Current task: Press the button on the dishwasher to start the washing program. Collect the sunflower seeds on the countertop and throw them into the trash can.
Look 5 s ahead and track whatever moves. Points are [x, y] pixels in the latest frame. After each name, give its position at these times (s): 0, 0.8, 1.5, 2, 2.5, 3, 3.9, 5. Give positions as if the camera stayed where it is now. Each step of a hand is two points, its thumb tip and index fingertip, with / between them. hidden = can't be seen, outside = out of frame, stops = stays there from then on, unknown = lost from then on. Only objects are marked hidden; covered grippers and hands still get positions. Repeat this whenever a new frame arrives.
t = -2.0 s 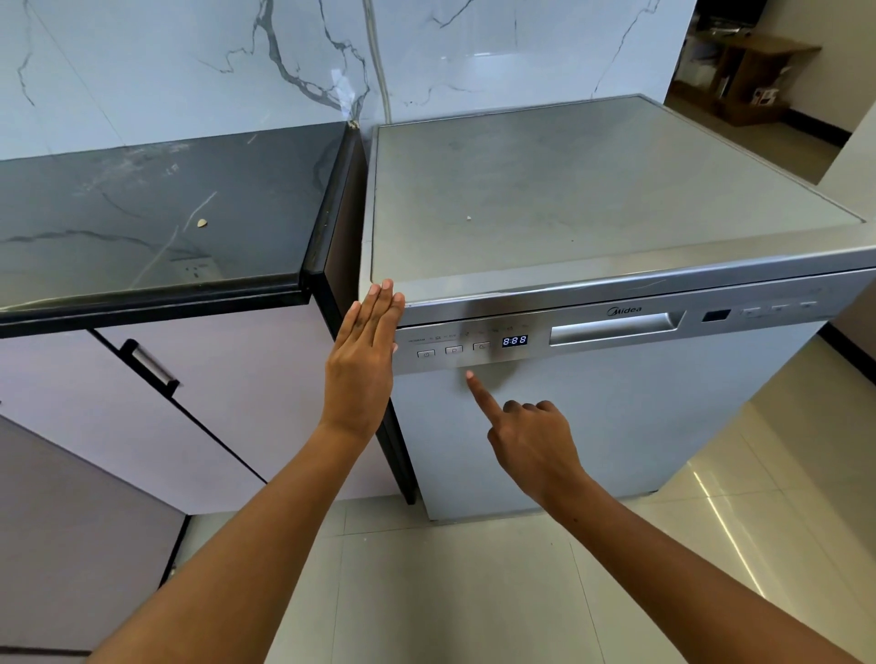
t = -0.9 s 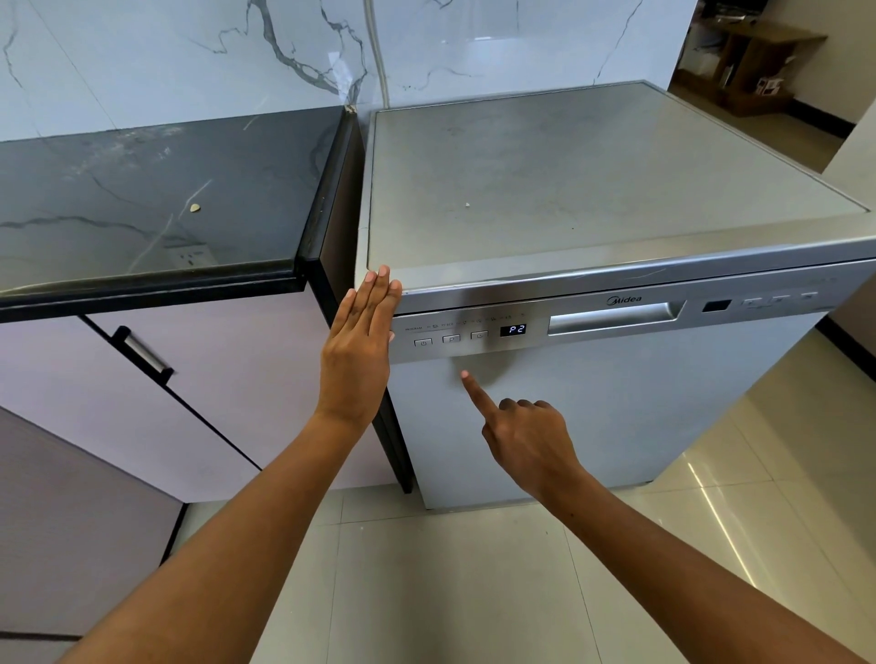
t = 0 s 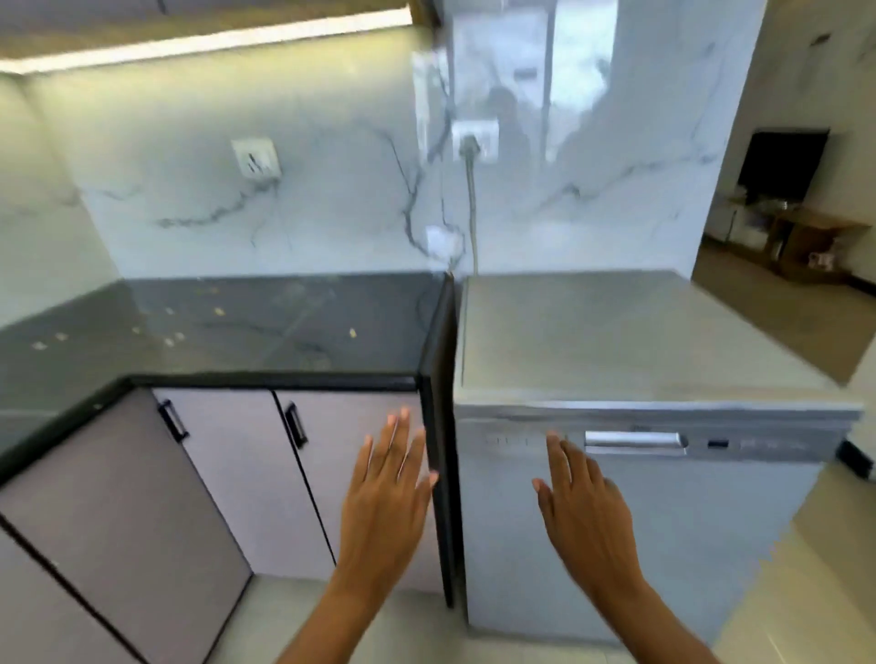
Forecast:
left hand: [430, 464]/[421, 426] outside outside outside outside outside outside outside/[10, 328]
right hand: [543, 464]/[558, 438] outside/[3, 283] [5, 316]/[32, 310] outside outside outside [27, 343]/[12, 346] [57, 323]/[38, 319]

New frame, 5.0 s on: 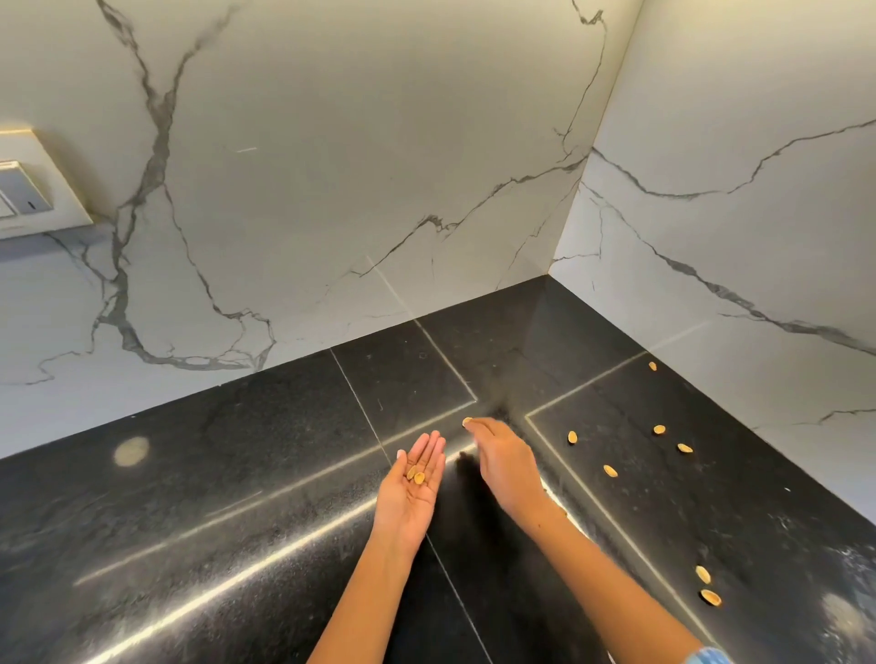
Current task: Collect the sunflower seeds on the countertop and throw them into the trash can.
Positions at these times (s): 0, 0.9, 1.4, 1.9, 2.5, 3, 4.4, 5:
tan seed: hidden hidden hidden hidden outside [615, 660] [630, 658] hidden
handful of tan seeds: [415, 475] [480, 480] [504, 497] [525, 533] [559, 583] [555, 591] [562, 609] [596, 621]
left hand: [409, 452]/[434, 440] [477, 456]/[504, 453] [501, 469]/[531, 470] [525, 504]/[556, 510] [560, 551]/[595, 567] [556, 558]/[591, 572] [563, 575]/[600, 591] [596, 586]/[631, 605]
right hand: [482, 449]/[466, 426] [541, 488]/[539, 472] [545, 489]/[539, 477] [615, 644]/[612, 625] [615, 655]/[611, 639] [620, 654]/[612, 642] [650, 655]/[635, 628] [628, 625]/[618, 609]

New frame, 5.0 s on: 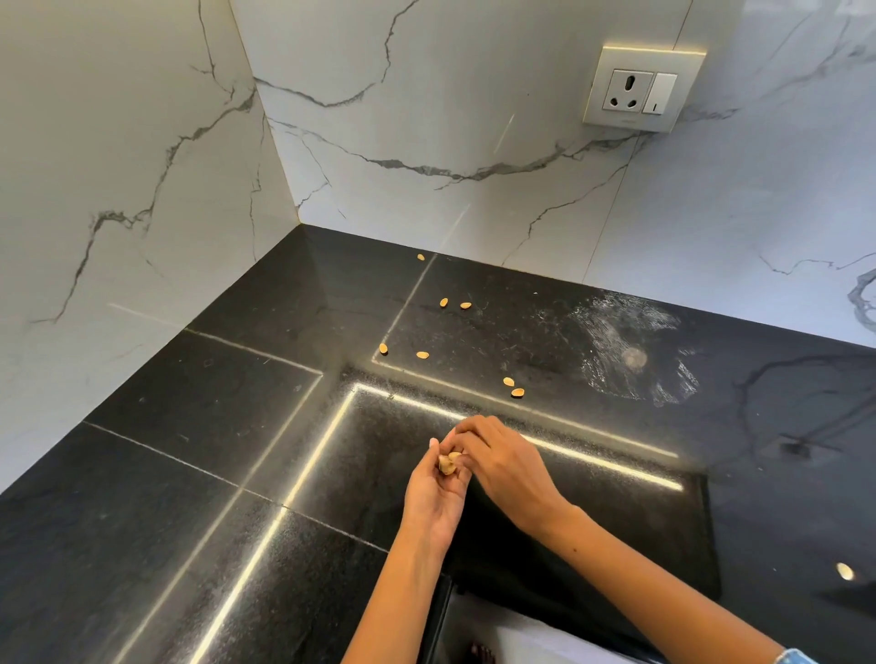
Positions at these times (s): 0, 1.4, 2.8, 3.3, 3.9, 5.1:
handful of tan seeds: [448, 464] [442, 483] [390, 387] [379, 378] [399, 384] [451, 386]
left hand: [436, 441]/[463, 435] [427, 464]/[454, 451] [378, 369]/[397, 357] [368, 363]/[388, 349] [388, 368]/[410, 357] [444, 368]/[467, 361]
right hand: [457, 449]/[451, 444] [492, 456]/[493, 453] [396, 351]/[386, 346] [417, 378]/[406, 368] [471, 398]/[461, 379] [521, 410]/[514, 401]

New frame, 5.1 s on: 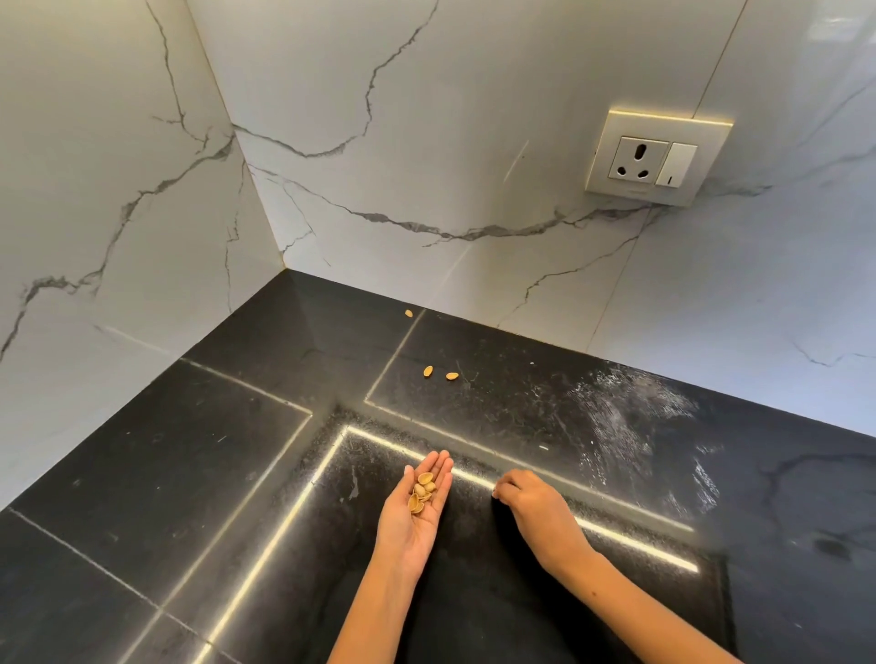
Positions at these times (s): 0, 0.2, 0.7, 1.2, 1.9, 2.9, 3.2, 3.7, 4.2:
handful of tan seeds: [422, 491] [433, 493] [439, 495] [439, 510] [423, 481] [447, 502] [456, 497] [399, 426] [396, 408]
left hand: [415, 467]/[443, 460] [425, 469]/[454, 461] [432, 470]/[460, 461] [431, 485]/[460, 476] [413, 459]/[438, 448] [442, 478]/[470, 471] [448, 473]/[476, 465] [390, 405]/[413, 393] [386, 388]/[408, 377]
right hand: [506, 518]/[498, 508] [493, 483]/[489, 479] [517, 492]/[517, 471] [511, 536]/[510, 525] [472, 470]/[469, 468] [521, 548]/[526, 536] [516, 505]/[511, 498] [450, 383]/[436, 372] [413, 378]/[399, 367]

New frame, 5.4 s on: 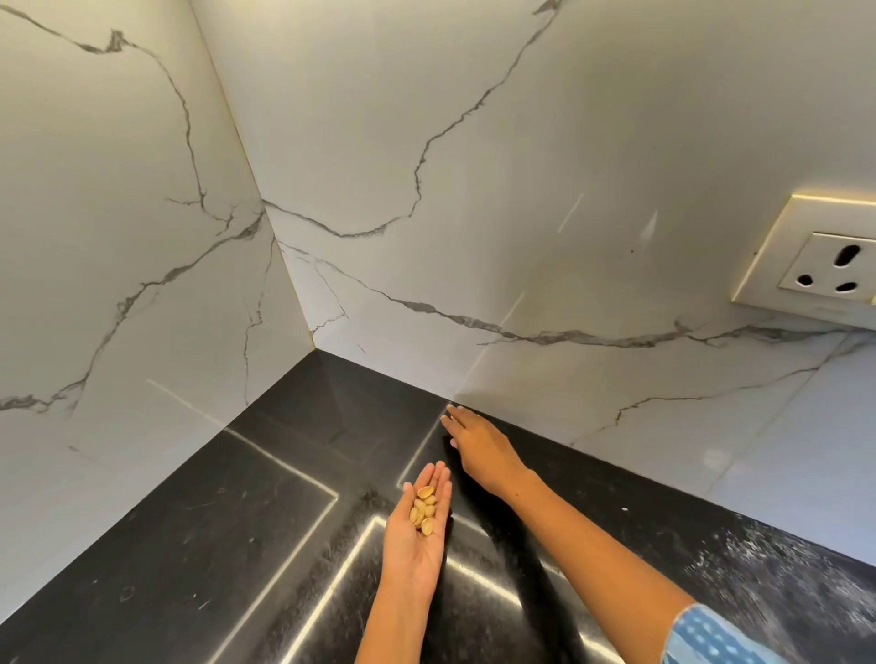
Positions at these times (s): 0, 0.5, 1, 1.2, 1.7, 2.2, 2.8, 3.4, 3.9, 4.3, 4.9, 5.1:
tan seed: [449, 407] [516, 501] [618, 647] [620, 652] hidden hidden hidden hidden hidden hidden hidden hidden
handful of tan seeds: [423, 509] [461, 567] [533, 653] outside outside [568, 630] outside hidden hidden hidden hidden hidden
left hand: [413, 483]/[440, 470] [450, 535]/[482, 523] [522, 609]/[561, 604] [527, 623]/[564, 616] [564, 624]/[602, 617] [560, 589]/[600, 589] outside unknown
right hand: [460, 433]/[447, 408] [563, 539]/[554, 542] [629, 635]/[621, 635] [640, 645]/[627, 643] outside/[592, 646] [631, 530]/[622, 485] outside outside unknown

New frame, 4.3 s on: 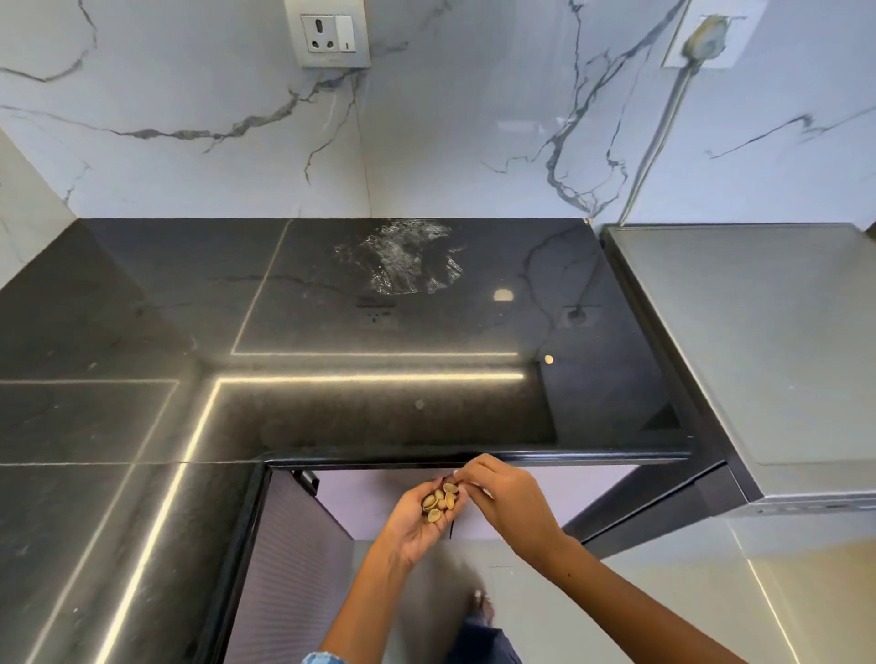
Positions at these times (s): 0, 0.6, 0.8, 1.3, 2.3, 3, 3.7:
handful of tan seeds: [439, 501] [531, 468] [538, 471] [548, 482] [547, 481] outside outside
left hand: [438, 486]/[458, 483] [538, 449]/[566, 453] [543, 451]/[573, 456] [555, 462]/[585, 472] [549, 462]/[574, 464] outside/[441, 615] outside
right hand: [455, 480]/[454, 482] [556, 370]/[542, 354] [562, 379]/[555, 382] [576, 444]/[568, 418] [545, 451]/[543, 437] [449, 623]/[415, 613] outside

